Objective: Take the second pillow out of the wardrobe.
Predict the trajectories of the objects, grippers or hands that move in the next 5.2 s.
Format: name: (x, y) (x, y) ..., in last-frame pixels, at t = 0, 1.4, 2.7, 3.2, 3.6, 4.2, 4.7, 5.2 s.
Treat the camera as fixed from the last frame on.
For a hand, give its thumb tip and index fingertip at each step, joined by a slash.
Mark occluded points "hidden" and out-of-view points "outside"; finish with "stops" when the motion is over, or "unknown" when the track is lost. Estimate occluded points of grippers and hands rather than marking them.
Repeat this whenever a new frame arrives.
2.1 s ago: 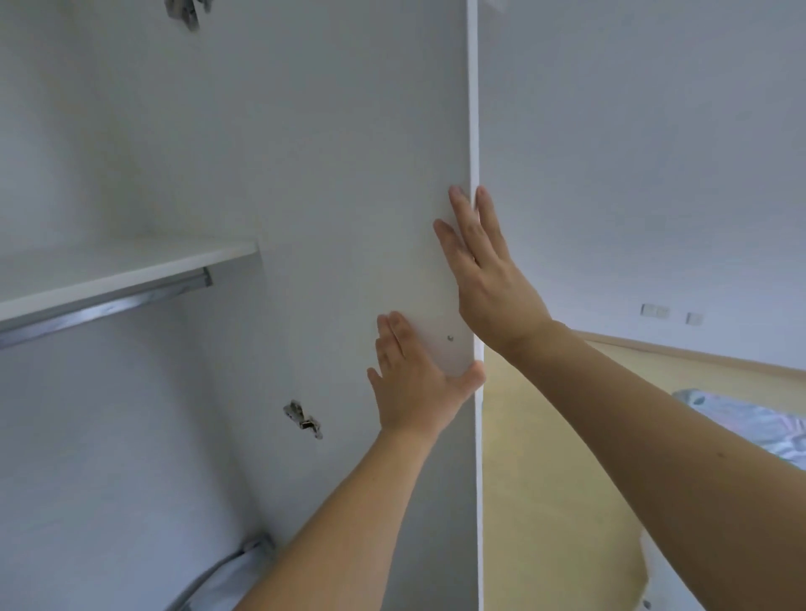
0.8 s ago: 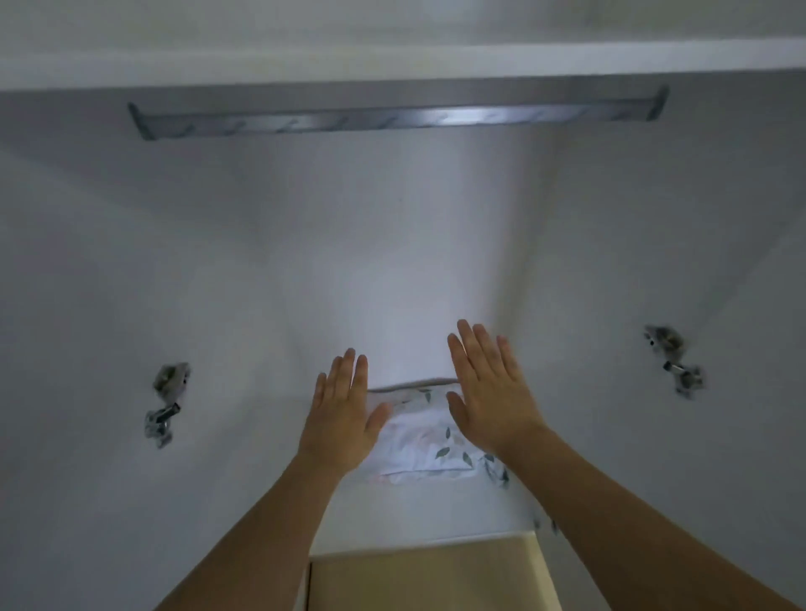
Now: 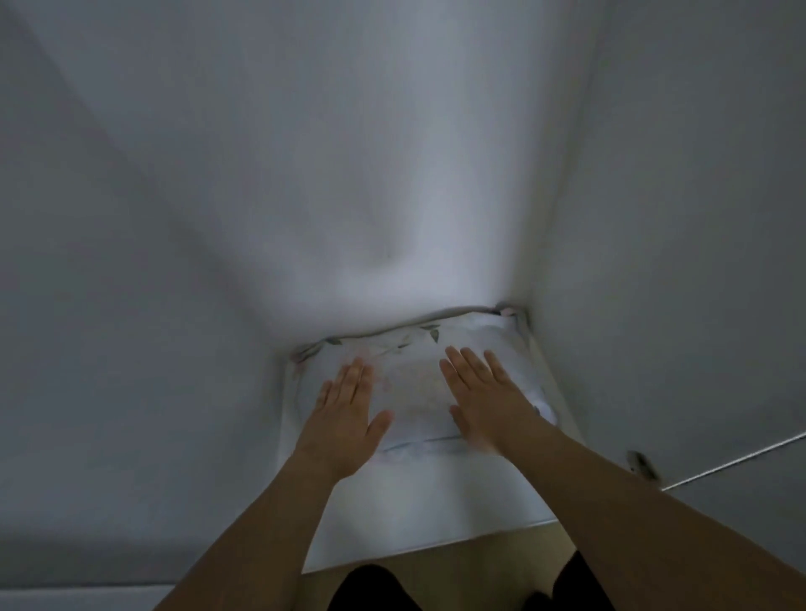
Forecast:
left hand: (393, 409)/(365, 360) (391, 421)/(392, 397) unknown
right hand: (446, 396)/(442, 348) (443, 427)/(443, 400) unknown

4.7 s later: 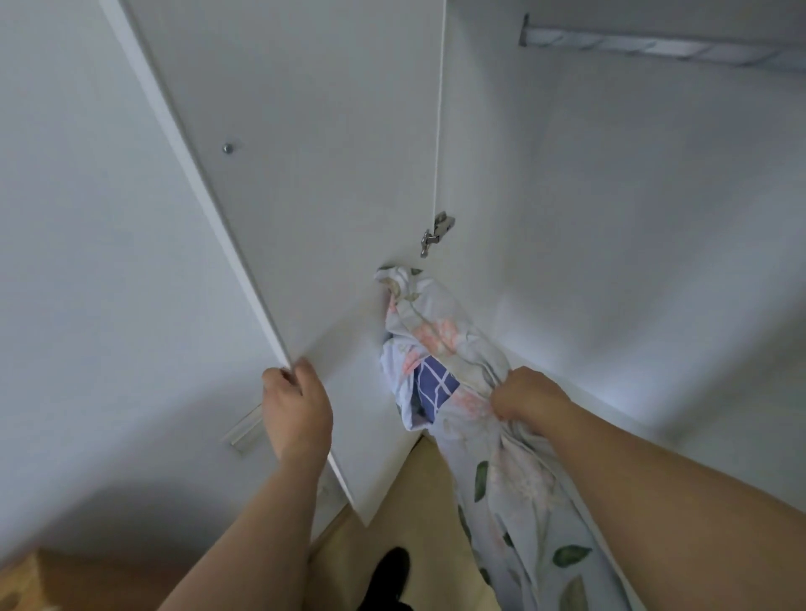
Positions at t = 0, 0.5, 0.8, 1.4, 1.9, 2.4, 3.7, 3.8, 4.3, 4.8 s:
floral pillow: (485, 441) (546, 487) (606, 501) (638, 460) (626, 438) (621, 473) outside outside outside outside
white wardrobe door with black knob: (321, 202) (467, 222) (523, 207) (551, 150) (553, 138) (559, 169) hidden hidden (547, 226) (547, 226)
left hand: (294, 361)/(298, 386) (486, 396)/(456, 412) (563, 381)/(561, 349) (586, 343)/(623, 308) (574, 330)/(620, 301) (570, 389)/(615, 373) outside outside outside (637, 469)/(683, 421)
right hand: (499, 398)/(506, 398) (548, 419)/(552, 422) (616, 426)/(620, 428) (658, 412)/(655, 417) (666, 404)/(671, 412) (657, 463)/(667, 474) outside outside outside outside

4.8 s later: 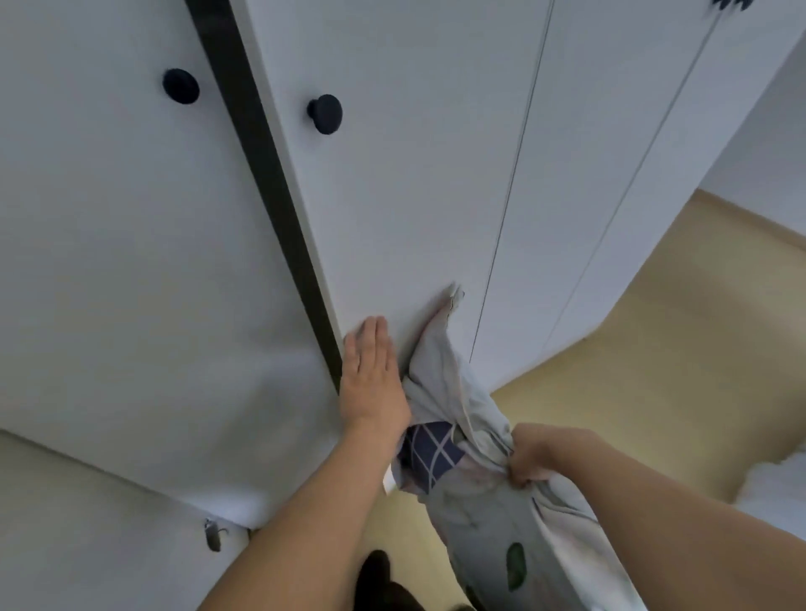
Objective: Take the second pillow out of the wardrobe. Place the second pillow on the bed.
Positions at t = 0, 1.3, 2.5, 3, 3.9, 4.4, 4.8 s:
floral pillow: (491, 491) (473, 445) (779, 329) outside outside outside outside
white wardrobe door with black knob: (397, 189) (375, 163) (756, 50) hidden hidden hidden hidden
left hand: (397, 377)/(384, 323) (440, 331)/(436, 293) (765, 281)/(761, 288) outside outside outside outside
right hand: (516, 480)/(520, 461) (494, 408)/(496, 416) outside outside outside outside outside

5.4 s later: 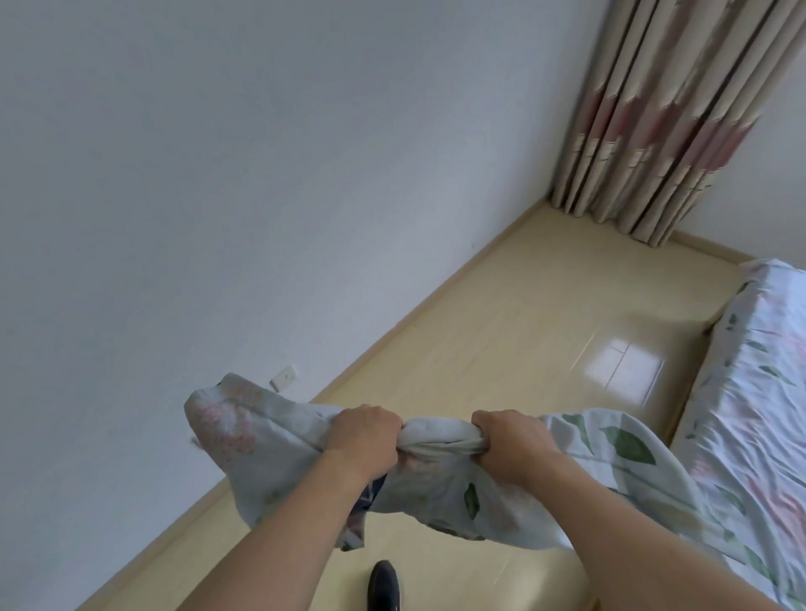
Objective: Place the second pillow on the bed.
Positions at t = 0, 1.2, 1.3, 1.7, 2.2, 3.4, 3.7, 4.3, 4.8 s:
floral pillow: (435, 476) (568, 205) (574, 192) (612, 144) (683, 126) outside outside outside outside
left hand: (384, 436)/(390, 438) (551, 184)/(553, 188) (557, 172)/(558, 177) (597, 130)/(598, 134) (672, 111)/(674, 117) outside outside outside outside
right hand: (482, 443)/(482, 439) (598, 203)/(598, 203) (601, 189)/(601, 190) (640, 145)/(639, 145) (711, 126)/(714, 124) outside outside outside outside

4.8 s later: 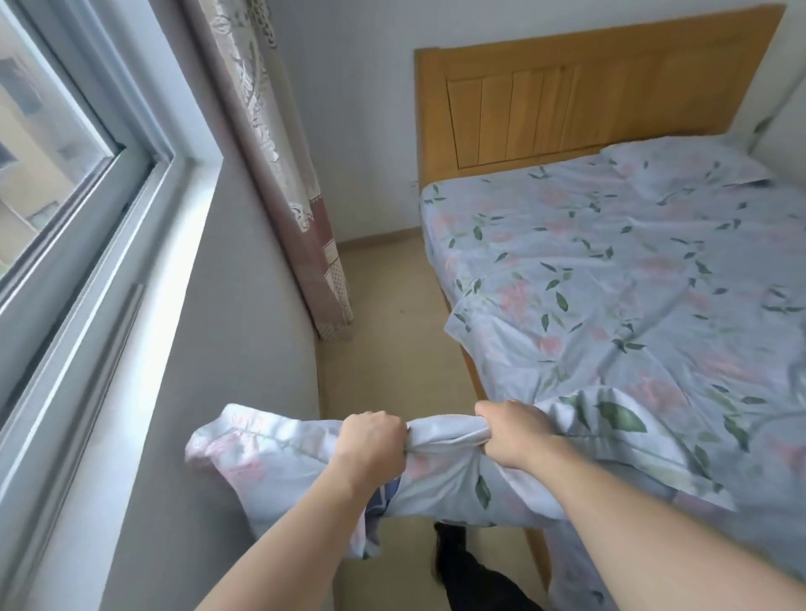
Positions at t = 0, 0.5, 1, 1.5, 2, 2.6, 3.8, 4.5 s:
floral pillow: (443, 466) (444, 289) (436, 228) (433, 163) (460, 137) (488, 111) (523, 203) (509, 188)
left hand: (387, 451)/(392, 452) (407, 280)/(409, 279) (411, 210)/(411, 213) (414, 151)/(417, 153) (445, 126)/(445, 130) (475, 105)/(478, 104) (546, 164)/(539, 172) (517, 175)/(521, 171)
right hand: (496, 433)/(491, 427) (485, 278)/(482, 272) (462, 215)/(462, 207) (460, 154)/(458, 152) (484, 131)/(482, 127) (510, 108)/(508, 105) (575, 187)/(570, 189) (526, 185)/(540, 183)

